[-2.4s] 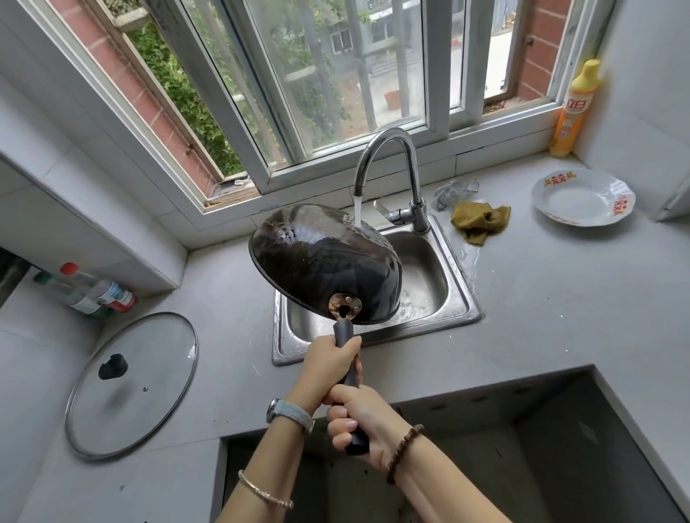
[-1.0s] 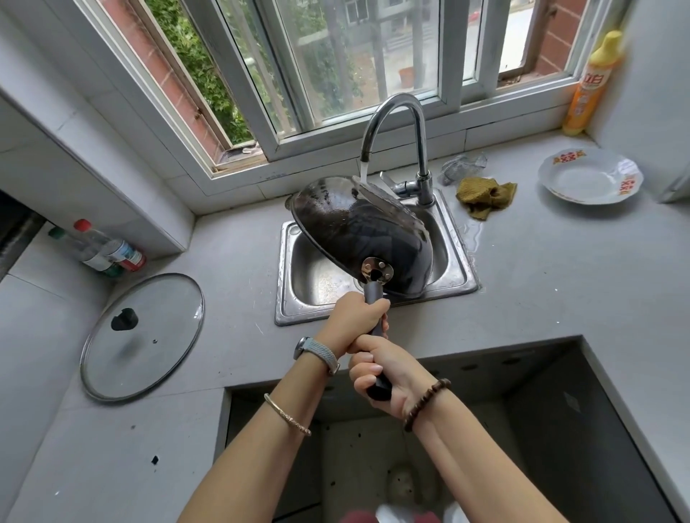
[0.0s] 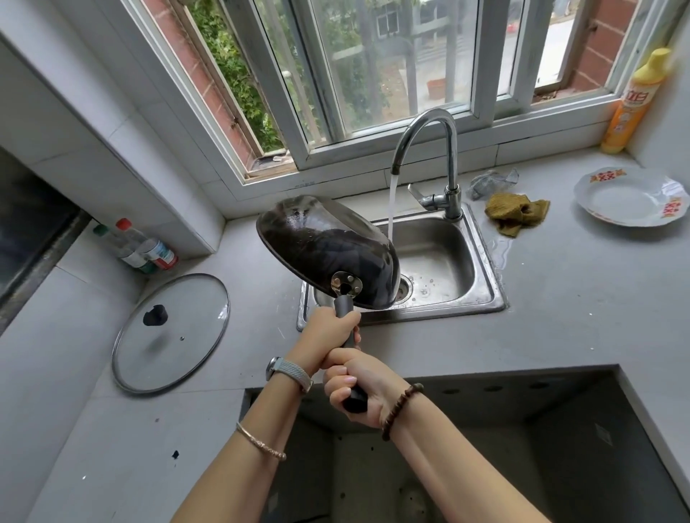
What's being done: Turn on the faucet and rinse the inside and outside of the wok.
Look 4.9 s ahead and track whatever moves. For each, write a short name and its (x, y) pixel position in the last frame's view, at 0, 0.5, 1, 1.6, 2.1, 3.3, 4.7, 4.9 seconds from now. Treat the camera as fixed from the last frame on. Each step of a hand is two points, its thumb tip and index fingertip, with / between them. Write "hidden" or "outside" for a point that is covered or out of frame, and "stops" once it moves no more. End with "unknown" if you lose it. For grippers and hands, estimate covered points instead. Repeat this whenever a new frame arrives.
black wok with long handle: (329, 252) (319, 239) (357, 221) (369, 213) (320, 228) (295, 214) (344, 232) (327, 231)
left hand: (357, 315)/(358, 332) (358, 303)/(360, 316) (394, 282)/(400, 296) (406, 273)/(411, 287) (363, 290)/(369, 304) (351, 288)/(354, 300) (399, 294)/(403, 303) (381, 295)/(384, 304)
right hand: (322, 365)/(332, 364) (333, 352)/(344, 347) (371, 322)/(388, 320) (382, 316)/(401, 313) (343, 339)/(358, 335) (336, 343)/(347, 338) (394, 345)/(391, 334) (374, 348)/(374, 335)

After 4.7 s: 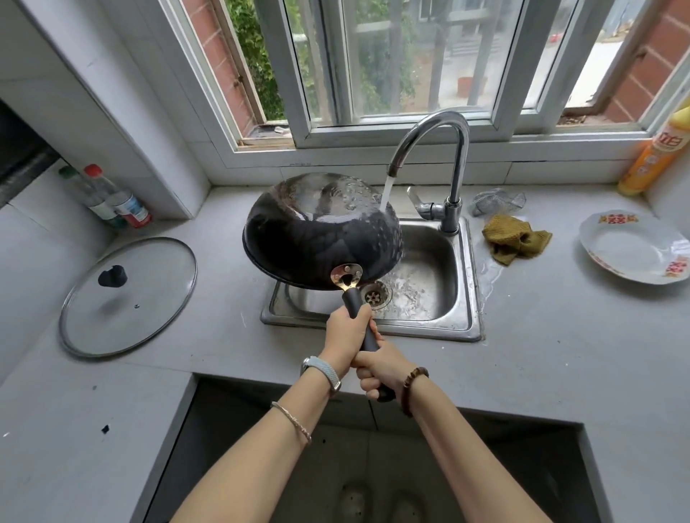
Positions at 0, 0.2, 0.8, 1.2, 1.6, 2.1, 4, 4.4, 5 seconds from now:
black wok with long handle: (322, 231) (303, 227) (275, 215) (275, 236) (289, 264) (333, 276) (370, 225) (385, 227) (367, 236)
left hand: (370, 309)/(371, 320) (350, 307)/(351, 318) (318, 306)/(317, 326) (311, 322)/(311, 335) (321, 332)/(318, 344) (356, 328)/(353, 334) (396, 255)/(380, 254) (407, 271)/(406, 272) (385, 266)/(373, 275)
right hand: (352, 365)/(351, 351) (329, 364)/(331, 350) (286, 361)/(307, 370) (270, 381)/(280, 384) (269, 383)/(279, 381) (299, 359)/(307, 359) (348, 241)/(355, 243) (386, 259)/(386, 258) (334, 265)/(338, 265)

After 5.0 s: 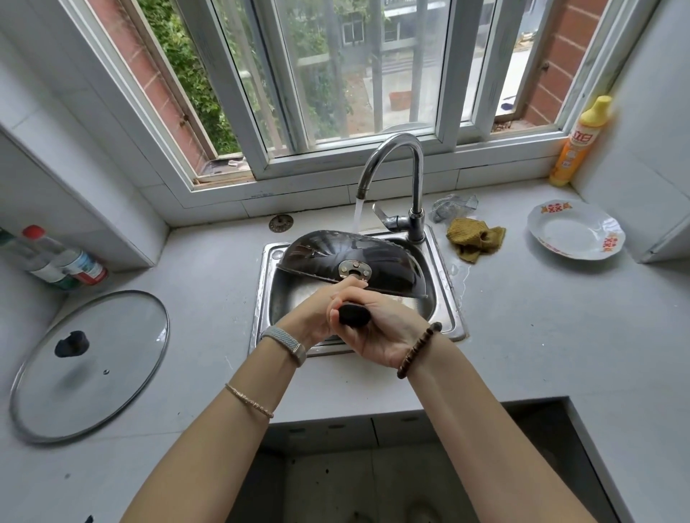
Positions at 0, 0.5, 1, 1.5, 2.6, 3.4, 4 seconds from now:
black wok with long handle: (351, 260) (354, 242) (352, 249) (343, 284) (298, 292) (270, 280) (237, 263)
left hand: (372, 285)/(362, 295) (373, 278)/(373, 274) (370, 276)/(362, 282) (365, 326)/(363, 333) (334, 341)/(326, 352) (291, 352)/(284, 366) (264, 339)/(257, 356)
right hand: (328, 293)/(330, 293) (343, 263)/(349, 264) (331, 280)/(336, 277) (320, 354)/(322, 353) (280, 403)/(287, 404) (239, 417)/(245, 412) (211, 417)/(216, 406)

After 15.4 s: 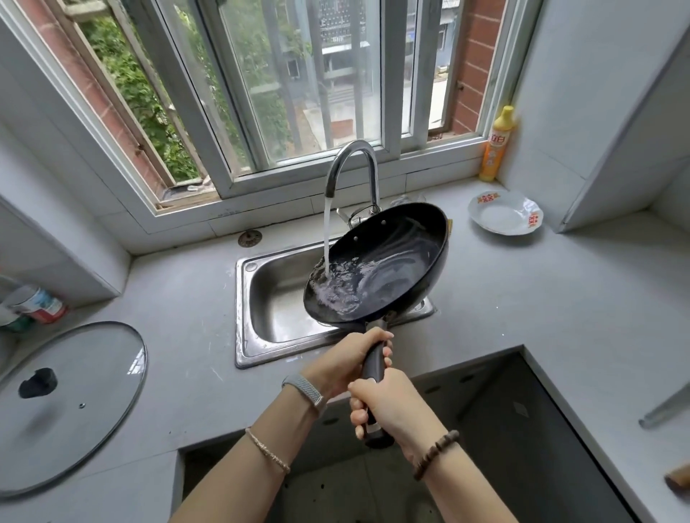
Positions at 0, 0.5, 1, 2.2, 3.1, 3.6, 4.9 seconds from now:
black wok with long handle: (377, 265) (340, 272) (273, 261) (220, 217) (228, 213) (233, 216) (232, 217)
right hand: (353, 393)/(357, 390) (326, 390)/(344, 389) unknown

